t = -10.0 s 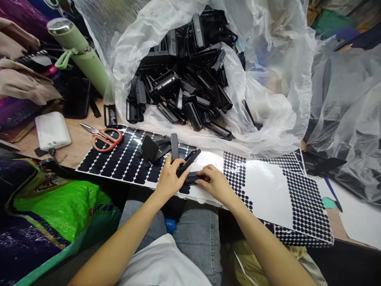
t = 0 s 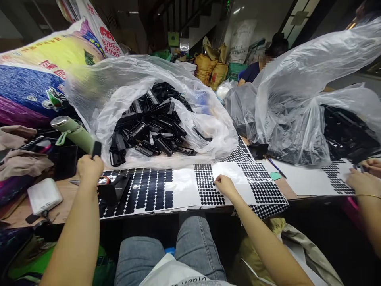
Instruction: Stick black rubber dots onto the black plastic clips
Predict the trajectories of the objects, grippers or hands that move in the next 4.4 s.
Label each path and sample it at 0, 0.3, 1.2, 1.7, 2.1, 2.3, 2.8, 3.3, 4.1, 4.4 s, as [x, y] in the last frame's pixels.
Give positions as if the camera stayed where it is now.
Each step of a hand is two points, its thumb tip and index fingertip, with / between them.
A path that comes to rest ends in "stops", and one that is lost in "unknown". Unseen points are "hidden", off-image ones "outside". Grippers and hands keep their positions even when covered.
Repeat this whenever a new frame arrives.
black plastic clip: [96, 152] [169, 186] [167, 203] [161, 200] [159, 199] [160, 199] [156, 199] [159, 200] [162, 200] [160, 196]
left hand: [105, 155]/[107, 158] [161, 185]/[161, 190] [162, 196]/[163, 204] [156, 195]/[155, 196] [161, 202]/[159, 195] [162, 204]/[160, 195] [162, 204]/[161, 192] [166, 205]/[165, 192] [169, 204]/[168, 192] [163, 198]/[163, 190]
right hand: [215, 181]/[215, 183] [215, 183]/[215, 186] [176, 196]/[176, 201] [172, 182]/[173, 181] [172, 182]/[173, 181] [171, 181]/[173, 180] [163, 192]/[165, 195] [166, 196]/[167, 201] [169, 196]/[168, 201] [170, 181]/[175, 176]

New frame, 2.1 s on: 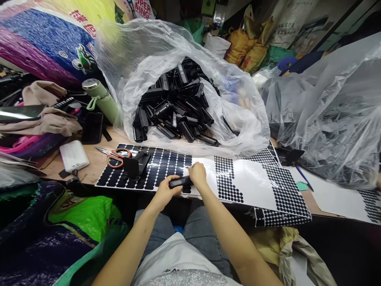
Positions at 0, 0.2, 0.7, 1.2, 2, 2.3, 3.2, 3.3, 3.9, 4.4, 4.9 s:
black plastic clip: [180, 182] [181, 182] [181, 182] [186, 184] [190, 185] [186, 181] [169, 175] [169, 175] [170, 175] [181, 175] [184, 177]
black plastic clip: hidden hidden hidden hidden hidden hidden [171, 179] [170, 181] [172, 181] [177, 186] [180, 188]
left hand: [183, 186]/[180, 178] [182, 187]/[179, 178] [186, 188]/[184, 176] [193, 191]/[191, 177] [198, 191]/[195, 179] [191, 183]/[188, 175] [162, 170]/[163, 173] [160, 170]/[162, 173] [165, 174]/[168, 172] [175, 176]/[180, 174] [178, 178]/[184, 177]
right hand: [192, 167]/[193, 167] [191, 166]/[192, 166] [189, 177]/[190, 180] [194, 182]/[195, 187] [197, 182]/[196, 187] [196, 167]/[202, 163] [190, 163]/[191, 162] [190, 165]/[191, 163] [185, 169]/[185, 172] [182, 183]/[184, 187] [185, 185]/[186, 189]

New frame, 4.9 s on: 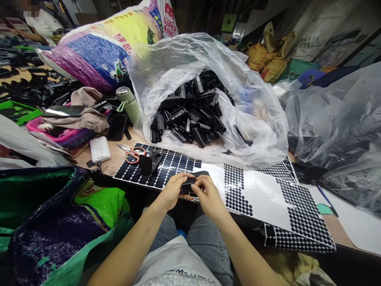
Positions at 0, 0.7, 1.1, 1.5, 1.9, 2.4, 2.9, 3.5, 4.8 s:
black plastic clip: [193, 177] [203, 177] [209, 179] [208, 178] [201, 177] [184, 172] [182, 166] [179, 166] [189, 169]
black plastic clip: [189, 188] [204, 186] [208, 187] [205, 187] [201, 184] [186, 179] [187, 172] [182, 171] [192, 175]
black plastic clip: hidden hidden hidden hidden [204, 136] [199, 133] [187, 177] [181, 175] [189, 183]
left hand: [188, 178]/[194, 177] [195, 177]/[199, 176] [203, 178]/[203, 178] [205, 179]/[204, 177] [198, 176]/[197, 175] [178, 168]/[182, 174] [182, 169]/[181, 172] [179, 181]/[175, 182] [186, 190]/[183, 187]
right hand: [194, 185]/[195, 189] [246, 184]/[245, 185] [228, 181]/[227, 185] [214, 183]/[213, 188] [210, 167]/[214, 166] [199, 146]/[202, 140] [205, 161]/[203, 162] [201, 165]/[200, 166] [206, 181]/[207, 185]

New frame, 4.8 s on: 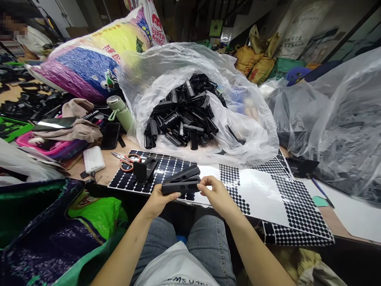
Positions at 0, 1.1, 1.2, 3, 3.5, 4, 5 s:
black plastic clip: [183, 172] [192, 173] [194, 171] hidden hidden hidden hidden
black plastic clip: [186, 179] [194, 179] [196, 178] hidden hidden hidden hidden
black plastic clip: [180, 188] [192, 185] [195, 184] hidden hidden hidden hidden
black plastic clip: hidden hidden hidden hidden hidden [174, 142] [170, 174]
left hand: [180, 194]/[178, 192] [190, 190]/[187, 191] [192, 190]/[189, 190] [159, 164]/[156, 159] unknown
right hand: [199, 184]/[201, 188] [235, 179]/[237, 183] [222, 177]/[221, 181] [192, 195]/[195, 193] unknown

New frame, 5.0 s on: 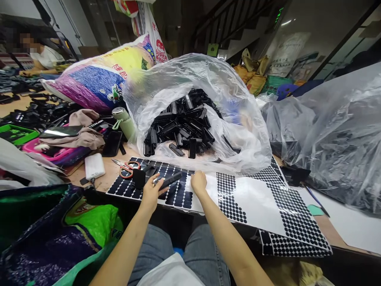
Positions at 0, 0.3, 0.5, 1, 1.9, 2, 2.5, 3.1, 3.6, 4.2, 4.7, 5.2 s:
black plastic clip: [168, 180] [170, 184] [178, 188] [183, 191] [188, 191] [188, 189] [193, 191] [194, 193] [189, 190] [186, 180] [194, 184] [197, 184]
black plastic clip: [192, 149] [192, 149] [192, 149] [192, 149] [192, 149] [192, 149] [192, 149] [192, 149] [193, 147] [189, 189] [198, 190] [198, 192]
black oblong rubber pad: hidden [192, 172] [190, 181] hidden hidden hidden hidden hidden hidden hidden hidden hidden
left hand: [163, 178]/[162, 174] [163, 182]/[164, 179] [171, 183]/[173, 181] [176, 186]/[179, 184] [179, 186]/[182, 183] [180, 185]/[182, 183] [186, 186]/[189, 183] [193, 188]/[193, 185] [185, 187]/[186, 185] [181, 181]/[180, 176] [190, 184]/[188, 184] [195, 185]/[191, 185]
right hand: [193, 174]/[195, 173] [196, 172]/[196, 175] [194, 184]/[198, 187] [198, 187]/[201, 191] [222, 181]/[223, 181] [235, 183]/[235, 185] [235, 186]/[235, 188] [203, 189]/[203, 193] [191, 156]/[196, 152] [193, 179]/[191, 190] [236, 185]/[236, 188] [212, 186]/[212, 190]

